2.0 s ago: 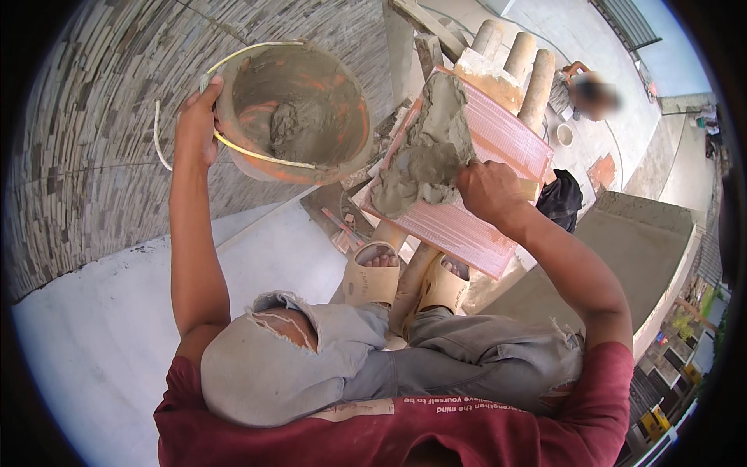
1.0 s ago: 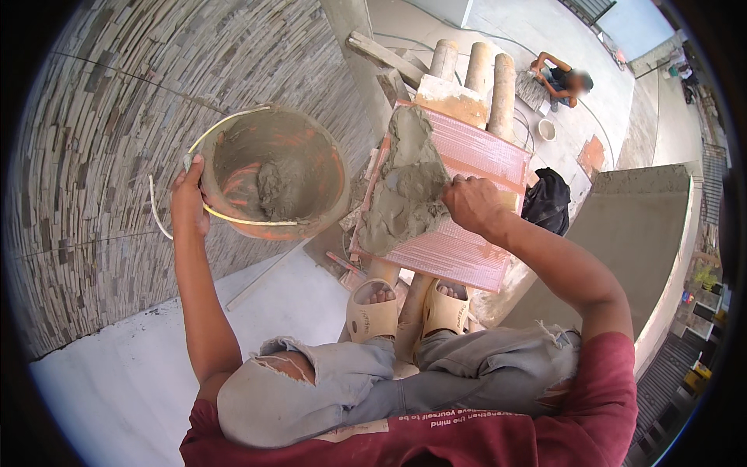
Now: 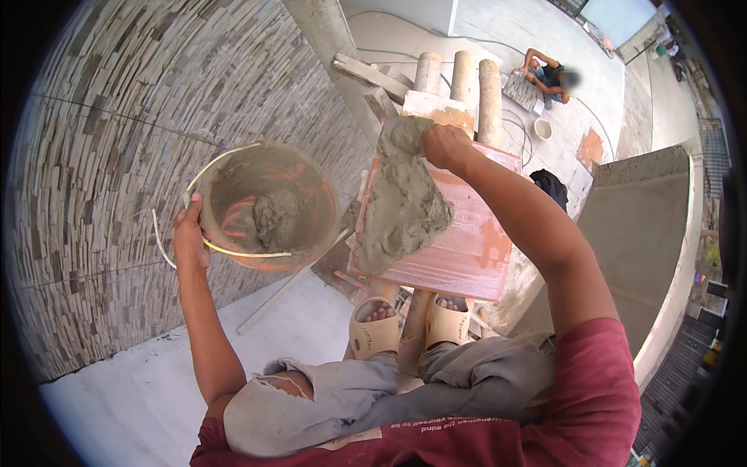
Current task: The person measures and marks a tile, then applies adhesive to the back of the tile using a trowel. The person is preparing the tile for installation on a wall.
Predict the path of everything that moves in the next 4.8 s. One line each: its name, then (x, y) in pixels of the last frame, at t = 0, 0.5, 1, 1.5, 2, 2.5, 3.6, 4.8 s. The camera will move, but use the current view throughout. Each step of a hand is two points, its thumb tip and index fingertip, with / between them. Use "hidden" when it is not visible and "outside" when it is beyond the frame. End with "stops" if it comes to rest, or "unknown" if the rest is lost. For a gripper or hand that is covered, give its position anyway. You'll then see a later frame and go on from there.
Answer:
orange mortar bucket with yellow handle: (267, 207) (267, 208) (265, 208) (264, 207) (267, 207) (273, 210) (316, 227) (291, 178)
trowel with wooden handle: (420, 139) (431, 162) (463, 212) (458, 222) (470, 235) (441, 201) (342, 240) (500, 216)
left hand: (195, 193)/(203, 198) (194, 192)/(201, 200) (190, 189)/(198, 197) (190, 186)/(200, 199) (192, 182)/(200, 191) (201, 181)/(211, 182) (255, 196)/(256, 191) (212, 155)/(214, 153)
right hand: (433, 143)/(436, 149) (445, 164)/(451, 171) (459, 205)/(478, 216) (455, 220)/(475, 230) (477, 233)/(489, 230) (454, 206)/(465, 205) (360, 244)/(371, 238) (511, 248)/(516, 235)

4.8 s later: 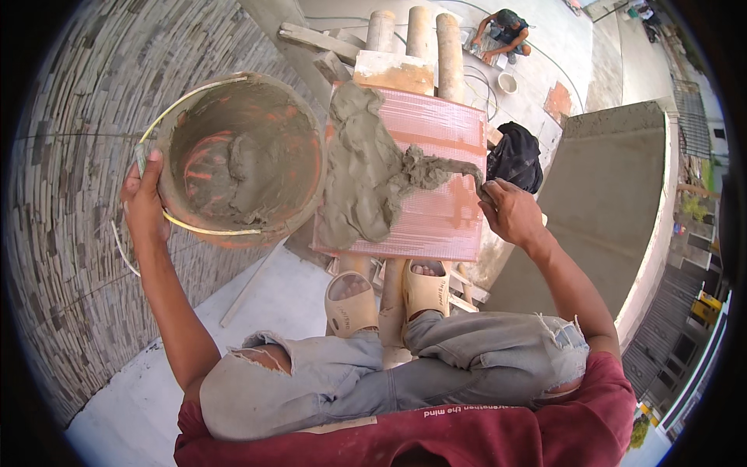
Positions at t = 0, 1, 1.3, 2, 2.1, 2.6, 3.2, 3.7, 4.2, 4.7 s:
orange mortar bucket with yellow handle: (239, 160) (269, 183) (280, 175) (320, 160) (324, 149) (326, 114) (308, 149) (303, 145) (249, 140) (227, 143)
trowel with wooden handle: (469, 173) (315, 126) (328, 125) (367, 167) (382, 156) (376, 106) (348, 128) (310, 187) (377, 166) (453, 173)
left hand: (154, 152)/(157, 149) (204, 143)/(211, 149) (224, 141)/(228, 142) (250, 130)/(247, 136) (263, 128)/(252, 130) (276, 106)/(263, 94) (247, 140)/(227, 141) (208, 142)/(191, 139) (189, 136)/(181, 132) (163, 138)/(154, 134)
right hand: (484, 206)/(489, 192) (342, 167)/(341, 154) (347, 170)/(352, 157) (382, 204)/(387, 194) (395, 193)/(400, 180) (391, 152)/(397, 137) (362, 152)/(362, 152) (327, 202)/(334, 202) (410, 204)/(412, 193) (444, 217)/(459, 217)

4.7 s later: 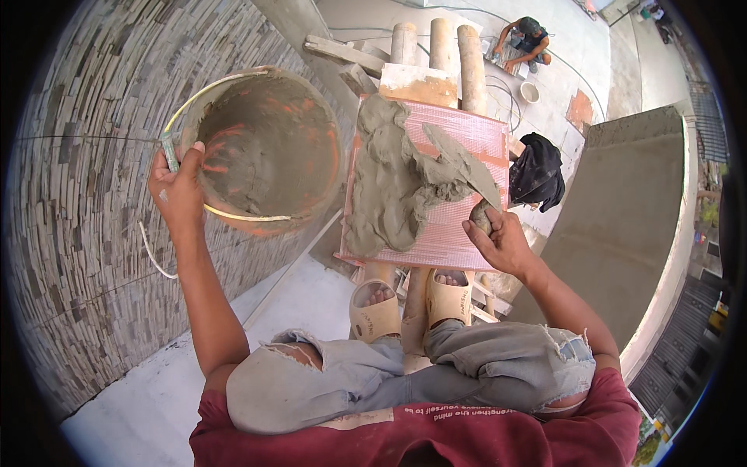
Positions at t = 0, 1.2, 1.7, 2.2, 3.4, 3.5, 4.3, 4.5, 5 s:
orange mortar bucket with yellow handle: (260, 153) (263, 158) (382, 22) (417, 13) stops
trowel with wooden handle: (476, 184) (493, 183) (515, 204) (518, 217) (506, 185) (507, 184) (499, 175) (464, 167) (481, 156)
left hand: (195, 145)/(186, 141) (190, 155)/(183, 150) outside (359, 33)/(359, 48) (332, 249)/(342, 244) stops
right hand: (468, 228)/(482, 228) (506, 187)/(515, 198) (529, 218)/(536, 228) (536, 227)/(538, 236) (516, 196)/(522, 198) (517, 196)/(524, 197) (502, 175)/(509, 194) (479, 178)/(489, 182) (485, 166)/(496, 173)

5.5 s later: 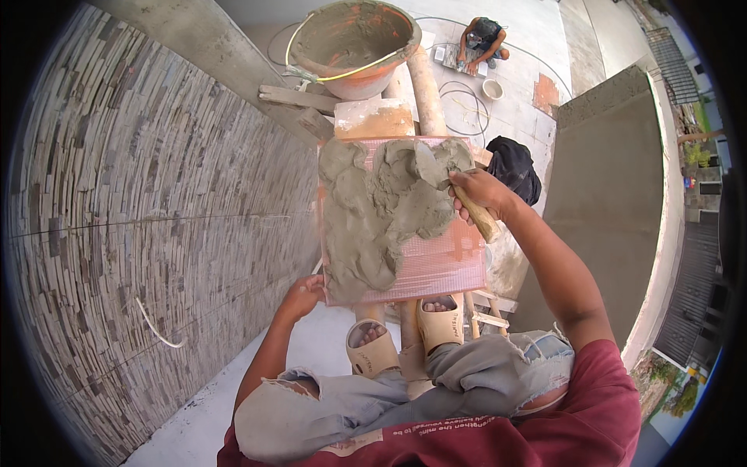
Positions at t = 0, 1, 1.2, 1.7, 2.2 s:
trowel with wooden handle: (449, 182) (400, 169) (431, 169) (468, 172) (491, 167)
right hand: (451, 178)/(454, 198) (409, 175)/(419, 178) (448, 177)/(444, 174) (479, 180)/(488, 185) (504, 178)/(505, 174)

